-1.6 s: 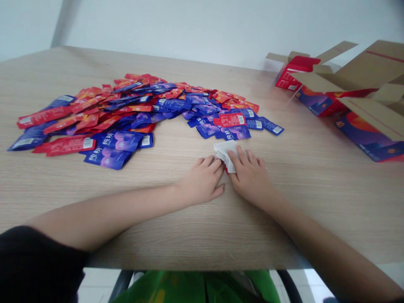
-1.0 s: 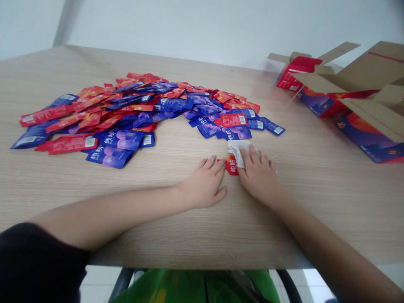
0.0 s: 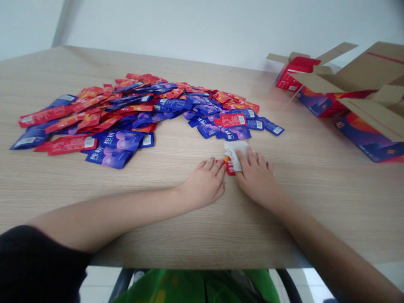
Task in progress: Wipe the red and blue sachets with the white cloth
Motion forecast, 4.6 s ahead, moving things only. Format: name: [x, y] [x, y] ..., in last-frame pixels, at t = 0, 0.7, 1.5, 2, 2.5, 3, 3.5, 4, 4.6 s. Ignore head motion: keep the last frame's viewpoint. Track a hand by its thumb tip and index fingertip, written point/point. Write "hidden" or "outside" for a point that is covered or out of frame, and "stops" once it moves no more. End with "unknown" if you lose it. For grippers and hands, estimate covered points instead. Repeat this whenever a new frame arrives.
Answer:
white cloth: [236, 153] [241, 152] [228, 155] [224, 157] [223, 157] [224, 157] [223, 158] [227, 155] [224, 157]
red sachet: [230, 167] [232, 166] [244, 162] [252, 159] stops
left hand: [224, 184]/[225, 167] [224, 183]/[224, 166] [224, 183]/[222, 170] [223, 184]/[219, 173] [224, 184]/[219, 173] [224, 184]/[220, 173] [224, 184]/[219, 173] [223, 183]/[220, 168] [224, 183]/[220, 172]
right hand: [237, 169]/[237, 153] [239, 166]/[241, 151] [232, 172]/[231, 154] [228, 173]/[226, 155] [228, 174]/[226, 155] [228, 176]/[226, 156] [228, 175]/[227, 156] [231, 173]/[230, 154] [228, 175]/[225, 156]

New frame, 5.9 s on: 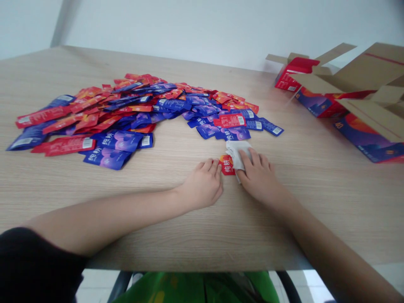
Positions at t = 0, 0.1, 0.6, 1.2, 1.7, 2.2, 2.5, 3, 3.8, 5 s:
white cloth: [239, 153] [240, 153] [238, 153] [237, 153] [240, 152] [241, 153] [225, 157] [226, 157] [237, 155] [221, 157]
red sachet: [229, 166] [230, 166] [229, 166] [227, 165] [230, 165] [230, 165] [249, 158] [240, 161] [226, 166] [249, 160]
left hand: [222, 184]/[221, 166] [222, 184]/[221, 167] [222, 184]/[221, 166] [222, 184]/[220, 167] [222, 184]/[221, 166] [222, 184]/[221, 166] [223, 184]/[218, 173] [223, 184]/[219, 171] [222, 184]/[220, 167] [223, 185]/[216, 177]
right hand: [237, 169]/[238, 153] [238, 168]/[240, 152] [237, 169]/[239, 152] [237, 169]/[238, 153] [241, 168]/[243, 153] [240, 168]/[243, 153] [231, 175]/[228, 156] [232, 174]/[229, 156] [238, 171]/[238, 154] [227, 176]/[223, 157]

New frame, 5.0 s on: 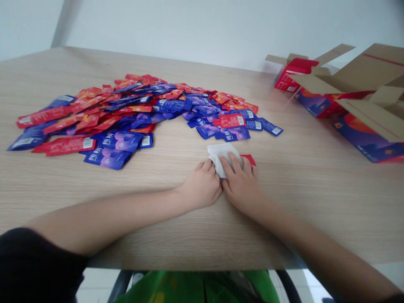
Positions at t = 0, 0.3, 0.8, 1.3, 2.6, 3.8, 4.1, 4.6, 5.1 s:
white cloth: [221, 157] [242, 154] [233, 155] [223, 157] [241, 154] [231, 155] [239, 154] stops
red sachet: [249, 160] [230, 165] [224, 167] [250, 159] [230, 165] [222, 168] [229, 166] stops
left hand: [222, 185]/[216, 177] [221, 184]/[220, 166] [222, 184]/[220, 167] [222, 185]/[218, 174] [221, 185]/[220, 166] [222, 185]/[219, 170] [222, 184]/[221, 166] stops
right hand: [227, 176]/[222, 157] [243, 168]/[243, 152] [235, 171]/[233, 154] [228, 175]/[226, 157] [240, 169]/[241, 154] [233, 173]/[232, 156] [240, 171]/[238, 155] stops

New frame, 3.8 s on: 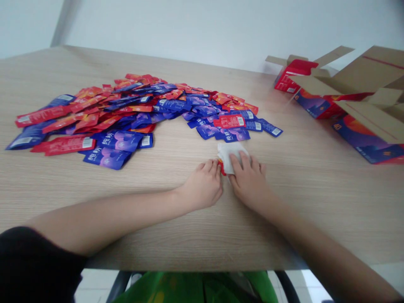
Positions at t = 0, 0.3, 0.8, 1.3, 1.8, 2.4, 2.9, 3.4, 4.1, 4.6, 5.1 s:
white cloth: [231, 155] [239, 155] [239, 154] [241, 154] [241, 154] [236, 154] [233, 154] [236, 154] [222, 157] stops
red sachet: [222, 168] [228, 166] [229, 167] [230, 166] [230, 166] [226, 166] [223, 167] [227, 166] [250, 160] stops
right hand: [233, 173]/[232, 156] [239, 171]/[238, 155] [239, 171]/[238, 156] [241, 169]/[240, 154] [242, 170]/[242, 155] [236, 170]/[237, 155] [234, 171]/[234, 156] [237, 169]/[236, 154] [228, 174]/[225, 157] stops

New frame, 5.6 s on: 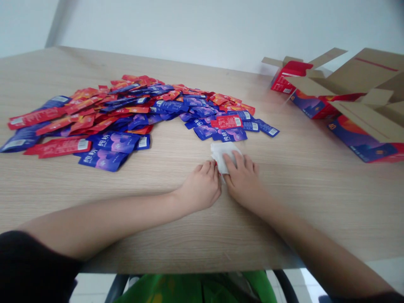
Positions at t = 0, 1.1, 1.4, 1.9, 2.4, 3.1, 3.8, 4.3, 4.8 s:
white cloth: [224, 154] [219, 157] [236, 154] [233, 155] [229, 154] [218, 157] [234, 152] [233, 152] [228, 153]
red sachet: hidden [246, 159] [227, 167] [224, 167] [222, 166] [244, 158] [226, 165] [224, 164] [222, 166]
right hand: [228, 172]/[226, 156] [224, 176]/[221, 159] [236, 169]/[236, 156] [234, 171]/[231, 154] [231, 169]/[228, 152] [224, 174]/[219, 157] [234, 167]/[231, 152] stops

